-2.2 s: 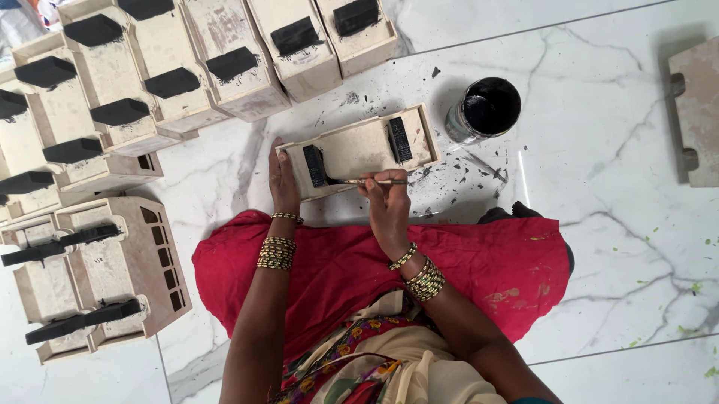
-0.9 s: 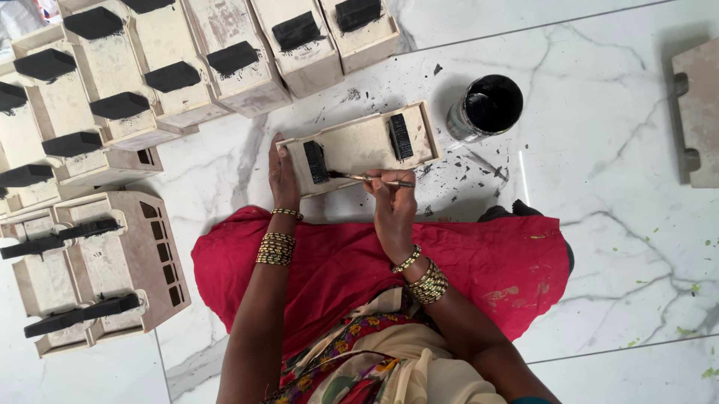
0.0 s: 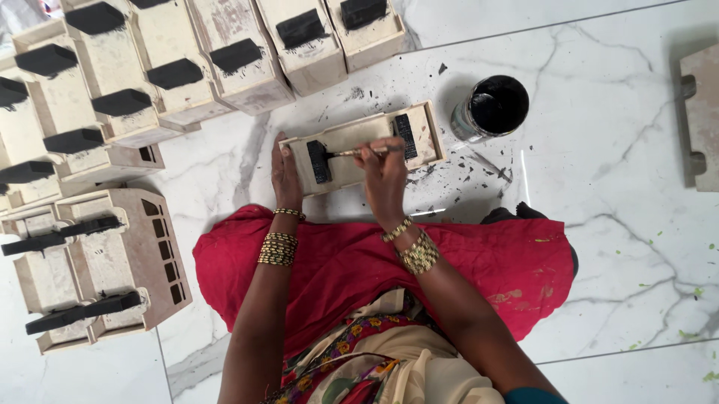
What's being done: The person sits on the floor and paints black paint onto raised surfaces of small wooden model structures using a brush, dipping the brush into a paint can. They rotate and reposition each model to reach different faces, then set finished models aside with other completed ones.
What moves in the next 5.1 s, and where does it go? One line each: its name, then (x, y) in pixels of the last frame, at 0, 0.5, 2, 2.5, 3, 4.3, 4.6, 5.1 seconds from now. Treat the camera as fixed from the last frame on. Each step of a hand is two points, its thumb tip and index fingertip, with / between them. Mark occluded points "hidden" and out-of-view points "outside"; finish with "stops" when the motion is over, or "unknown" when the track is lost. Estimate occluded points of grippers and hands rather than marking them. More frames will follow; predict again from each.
wooden toy bus with black painted parts: (359, 148) (361, 149) (374, 139) (377, 139) (375, 141) (276, 114) (273, 120) (290, 115)
thin paintbrush: (363, 151) (367, 172) (366, 163) (456, 113) (467, 143) (497, 130) (522, 125) (562, 72)
left hand: (285, 145)/(281, 128) (285, 146)/(282, 130) (298, 132)/(292, 114) (305, 129)/(297, 113) (308, 132)/(296, 115) (329, 85)/(286, 42) (306, 87)/(272, 41) (331, 81)/(288, 45)
right hand: (366, 148)/(374, 146) (369, 174)/(375, 171) (360, 163)/(361, 163) (460, 115)/(468, 117) (472, 147)/(480, 147) (513, 133)/(527, 133) (539, 128)/(553, 129) (572, 66)/(587, 64)

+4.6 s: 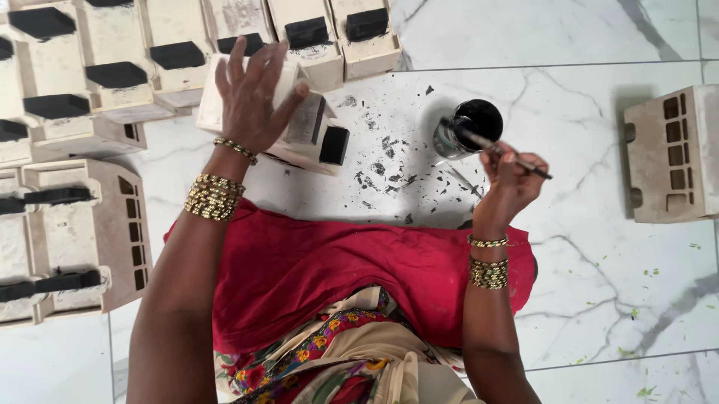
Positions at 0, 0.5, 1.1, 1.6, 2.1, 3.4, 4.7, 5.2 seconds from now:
wooden toy bus with black painted parts: (272, 114) (289, 113) (291, 121) (290, 119) (288, 118) (309, 120) stops
thin paintbrush: (498, 148) (533, 107) (488, 118) (514, 124) (517, 124) (389, 172) (397, 150) (393, 157)
left hand: (308, 88)/(281, 43) (332, 86)/(296, 48) (337, 105)/(301, 63) (338, 117)/(306, 56) (326, 100)/(308, 64) (358, 101)/(353, 73) stops
right hand: (512, 152)/(523, 154) (542, 103)/(554, 102) (488, 117)/(488, 115) (532, 122)/(540, 122) (536, 129)/(540, 124) (397, 177)/(397, 182) (397, 155)/(403, 156) (386, 154)/(383, 157)

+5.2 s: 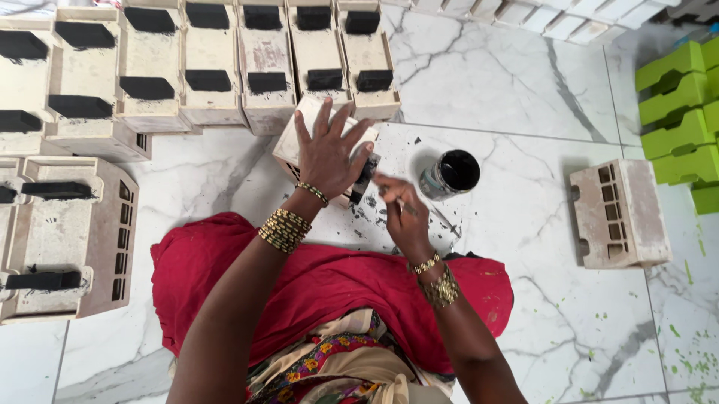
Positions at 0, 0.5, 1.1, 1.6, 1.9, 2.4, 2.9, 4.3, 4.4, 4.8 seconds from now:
thin paintbrush: (392, 192) (407, 174) (408, 182) (425, 188) (410, 214) (396, 213) (390, 218) (390, 210) (399, 207) (407, 207)
right hand: (386, 189)/(383, 191) (405, 170)/(407, 176) (404, 180)/(408, 187) (427, 191)/(433, 195) (409, 214)/(418, 219) (399, 216)/(403, 222) (384, 219)/(387, 224) (393, 214)/(392, 215) (399, 210)/(397, 210) (408, 208)/(408, 213)

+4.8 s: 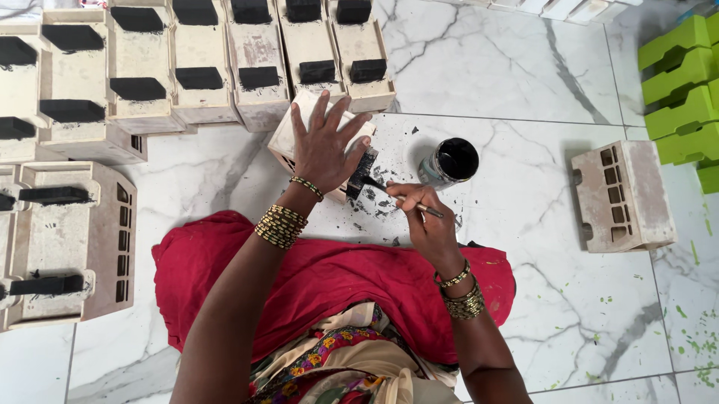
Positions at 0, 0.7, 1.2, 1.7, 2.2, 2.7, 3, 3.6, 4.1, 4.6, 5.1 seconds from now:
wooden toy bus with black painted parts: (321, 144) (320, 145) (324, 146) (327, 147) (328, 149) (326, 148) (325, 148) (329, 149) (325, 148) (315, 144) (307, 144)
thin paintbrush: (404, 199) (401, 193) (406, 182) (409, 174) (403, 177) (382, 207) (400, 188) (398, 197) (407, 177) (404, 195) (395, 210)
left hand: (366, 141)/(365, 117) (367, 142)/(366, 118) (369, 146)/(368, 122) (373, 147)/(374, 125) (374, 151)/(374, 127) (373, 151)/(374, 129) (372, 149)/(373, 127) (374, 149)/(375, 128) (372, 149)/(372, 127) (358, 141)/(358, 117) (335, 134)/(335, 112)
right hand: (405, 199)/(405, 205) (402, 193)/(403, 198) (405, 185)/(407, 188) (406, 173)/(407, 178) (396, 177)/(399, 179) (376, 205)/(379, 209) (394, 185)/(394, 190) (390, 195)/(393, 201) (406, 175)/(408, 181) (399, 195)/(407, 199) (393, 207)/(403, 213)

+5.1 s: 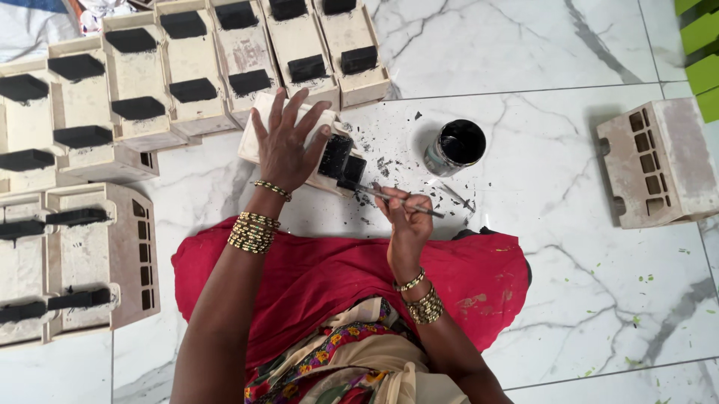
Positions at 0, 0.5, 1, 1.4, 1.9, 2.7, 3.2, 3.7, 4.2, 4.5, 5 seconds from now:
thin paintbrush: (398, 201) (399, 181) (396, 169) (394, 178) (395, 186) (405, 164) (406, 160) (400, 200) (398, 189) (407, 185) (492, 140)
left hand: (328, 130)/(326, 107) (343, 132)/(340, 108) (347, 131)/(344, 109) (347, 131)/(344, 109) (347, 132)/(344, 108) (341, 132)/(337, 108) (329, 132)/(328, 108) (321, 127)/(319, 102) (321, 128)/(319, 104) (329, 127)/(326, 105) (350, 145)/(334, 112)
right hand: (395, 199)/(406, 203) (397, 178)/(396, 186) (395, 170)/(398, 175) (393, 173)/(392, 183) (389, 184)/(391, 189) (409, 163)/(415, 170) (412, 160)/(419, 168) (393, 194)/(399, 202) (395, 185)/(402, 190) (414, 188)/(421, 192) (495, 141)/(507, 142)

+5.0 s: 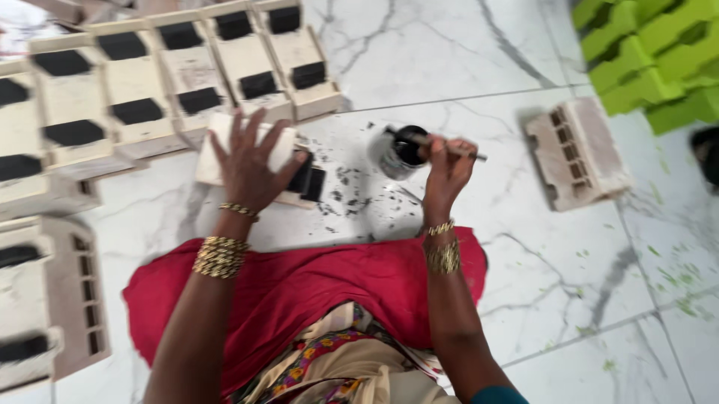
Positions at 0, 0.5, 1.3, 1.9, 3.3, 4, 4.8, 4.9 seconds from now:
wooden toy bus with black painted parts: (258, 159) (266, 160) (269, 155) (261, 151) (273, 152) stops
thin paintbrush: (436, 144) (425, 145) (418, 144) (438, 144) (450, 150) (367, 147) (354, 144) (346, 143)
left hand: (304, 157)/(285, 126) (311, 156)/(292, 127) (321, 146)/(300, 118) (311, 128)/(283, 91) (316, 124)/(310, 103) (309, 129)/(303, 109) stops
right hand: (438, 144)/(449, 144) (426, 142)/(428, 141) (422, 139)/(422, 138) (444, 138)/(454, 134) (459, 152)/(468, 149) (371, 148)/(377, 145) (349, 144)/(355, 145) (344, 145)/(351, 144)

